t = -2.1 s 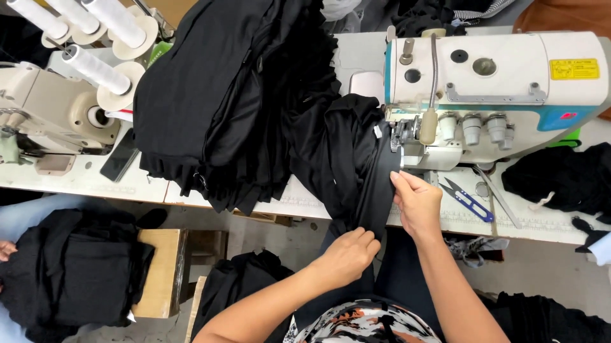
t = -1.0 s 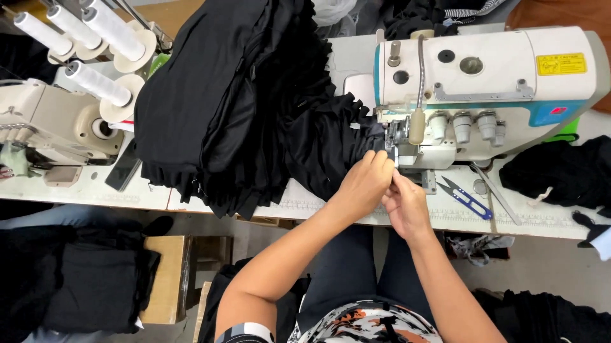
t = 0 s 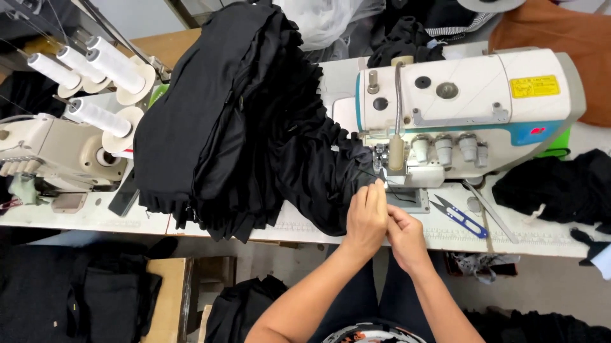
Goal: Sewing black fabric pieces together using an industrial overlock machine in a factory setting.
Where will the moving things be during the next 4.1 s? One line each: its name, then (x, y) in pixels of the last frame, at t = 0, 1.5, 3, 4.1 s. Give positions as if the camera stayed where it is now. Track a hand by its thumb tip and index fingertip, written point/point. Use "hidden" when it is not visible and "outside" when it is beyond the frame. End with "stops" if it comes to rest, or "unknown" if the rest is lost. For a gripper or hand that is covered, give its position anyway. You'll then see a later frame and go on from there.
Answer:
black fabric garment: (320, 176) (327, 168) (337, 164) (330, 213)
left hand: (375, 192)/(380, 181) (366, 175)/(379, 168) (365, 183)/(357, 166) (265, 191)/(264, 189)
right hand: (384, 212)/(376, 203) (392, 185)/(383, 179) (383, 229)/(379, 221) (374, 235)/(377, 225)

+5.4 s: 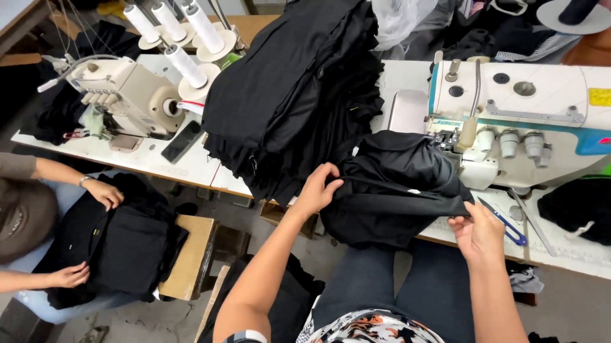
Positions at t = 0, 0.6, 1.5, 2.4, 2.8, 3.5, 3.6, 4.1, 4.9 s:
black fabric garment: (391, 191) (395, 194) (346, 127) (338, 139) (323, 137) (367, 172) (391, 182) (395, 185) (402, 136)
left hand: (341, 179)/(336, 180) (338, 186)/(338, 196) outside/(323, 7) (216, 41)/(219, 53) (205, 51)/(209, 65) (297, 111)/(295, 119) (363, 145)/(358, 144) (414, 164)/(421, 153) (407, 69)/(399, 69)
right hand: (463, 203)/(473, 213) (463, 208)/(467, 209) (338, 173)/(339, 176) (409, 166)/(410, 169) (380, 157)/(382, 157) (407, 235)/(410, 233) (408, 247)/(403, 246) (409, 241)/(402, 238) (431, 183)/(426, 178)

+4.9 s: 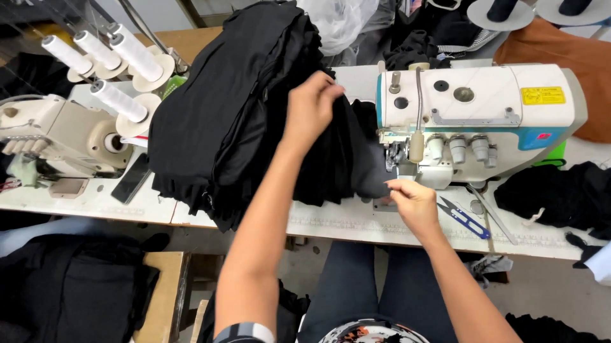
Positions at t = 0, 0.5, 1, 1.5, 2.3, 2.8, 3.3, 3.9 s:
black fabric garment: (348, 157) (349, 213) (352, 213) (350, 203) (348, 184) (342, 170) (336, 168) (336, 169)
left hand: (343, 88)/(336, 88) (355, 321)/(352, 319) (353, 306)/(359, 312) (351, 290)/(357, 300) (368, 254)/(367, 262) (378, 220)/(379, 226) (390, 195)/(388, 199) (387, 198)/(386, 201)
right hand: (389, 193)/(383, 190) (395, 207)/(399, 195) (390, 199)/(404, 215) (390, 200)/(410, 216) (391, 205)/(388, 195) (391, 208)/(387, 197) (400, 195)/(383, 198) (399, 201)/(375, 202)

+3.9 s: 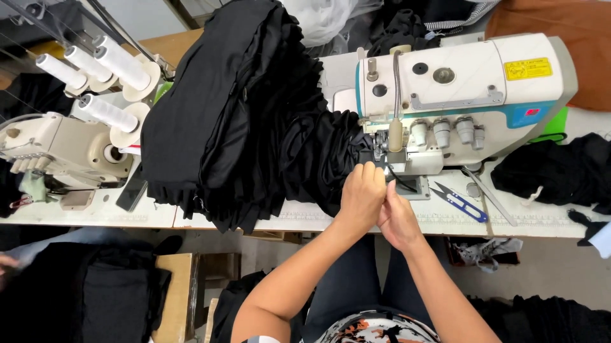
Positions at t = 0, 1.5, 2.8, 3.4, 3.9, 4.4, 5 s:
black fabric garment: (325, 160) (310, 156) (302, 217) (274, 285) (267, 292) outside (228, 337)
black fabric garment: hidden (222, 106) (222, 106) (222, 106) (222, 106) (222, 106) (225, 83)
blue thread snips: (460, 203) (455, 196) (439, 199) (447, 203) stops
left hand: (378, 185)/(376, 188) (367, 153)/(365, 145) (358, 300)/(352, 297) unknown
right hand: (392, 187)/(368, 190) (469, 204)/(470, 208) (429, 207)/(441, 190) (316, 210)/(331, 178) (303, 196)/(307, 182) (267, 309)/(268, 310) (346, 200)/(342, 196)

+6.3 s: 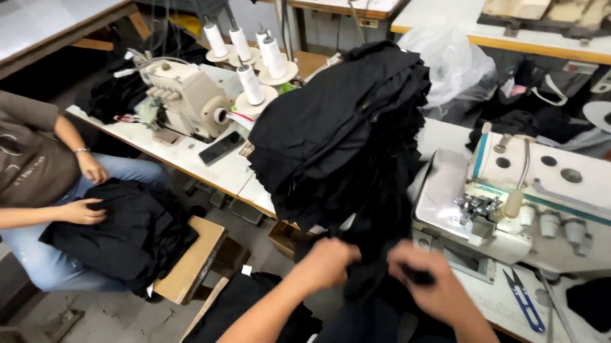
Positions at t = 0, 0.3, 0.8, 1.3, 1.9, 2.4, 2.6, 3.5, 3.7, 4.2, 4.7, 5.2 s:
black fabric garment: (377, 233) (397, 211) (405, 212) (404, 220) (403, 228) (404, 212) (389, 226) (389, 227) (392, 232) (394, 231) (387, 227) (387, 227)
small black fabric band: hidden hidden hidden hidden hidden hidden hidden hidden hidden (575, 284) (511, 283) (490, 290)
left hand: (342, 268)/(355, 261) (357, 223)/(359, 210) (391, 229)/(389, 229) (390, 270)/(389, 269) (371, 244)/(378, 247) (385, 226)/(400, 227) (383, 242)/(392, 238) (421, 251)/(422, 241) (414, 239)/(409, 232) (417, 233)/(415, 227) (505, 290)/(503, 285) (461, 285)/(486, 278)
right hand: (390, 273)/(388, 269) (436, 132)/(474, 109) (387, 266)/(390, 261) (400, 272)/(394, 270) (422, 261)/(417, 256) (412, 232)/(413, 229) (405, 245)/(402, 236) (425, 258)/(418, 254) (536, 283)/(534, 276) (602, 285)/(600, 276) (542, 287)/(544, 282) (518, 298)/(504, 283)

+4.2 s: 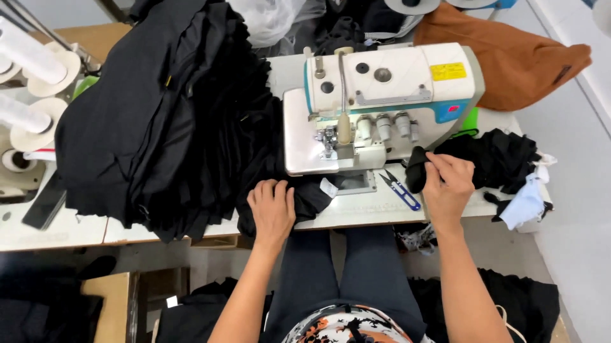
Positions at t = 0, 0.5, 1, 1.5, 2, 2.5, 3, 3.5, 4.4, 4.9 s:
small black fabric band: (416, 170) (373, 196) (361, 211) (317, 199) (320, 213) (323, 227) (329, 244) (323, 259) (297, 228) (292, 207)
left hand: (290, 190)/(286, 185) (371, 204)/(368, 200) (336, 222)/(349, 207) (300, 205)/(308, 199) (328, 223)/(334, 213) (315, 219)/(324, 200) (332, 252)/(337, 219) (322, 257)/(327, 237) (293, 220)/(291, 220) (289, 197)/(284, 195)
right hand: (432, 160)/(428, 154) (394, 187)/(393, 183) (384, 204)/(373, 195) unknown

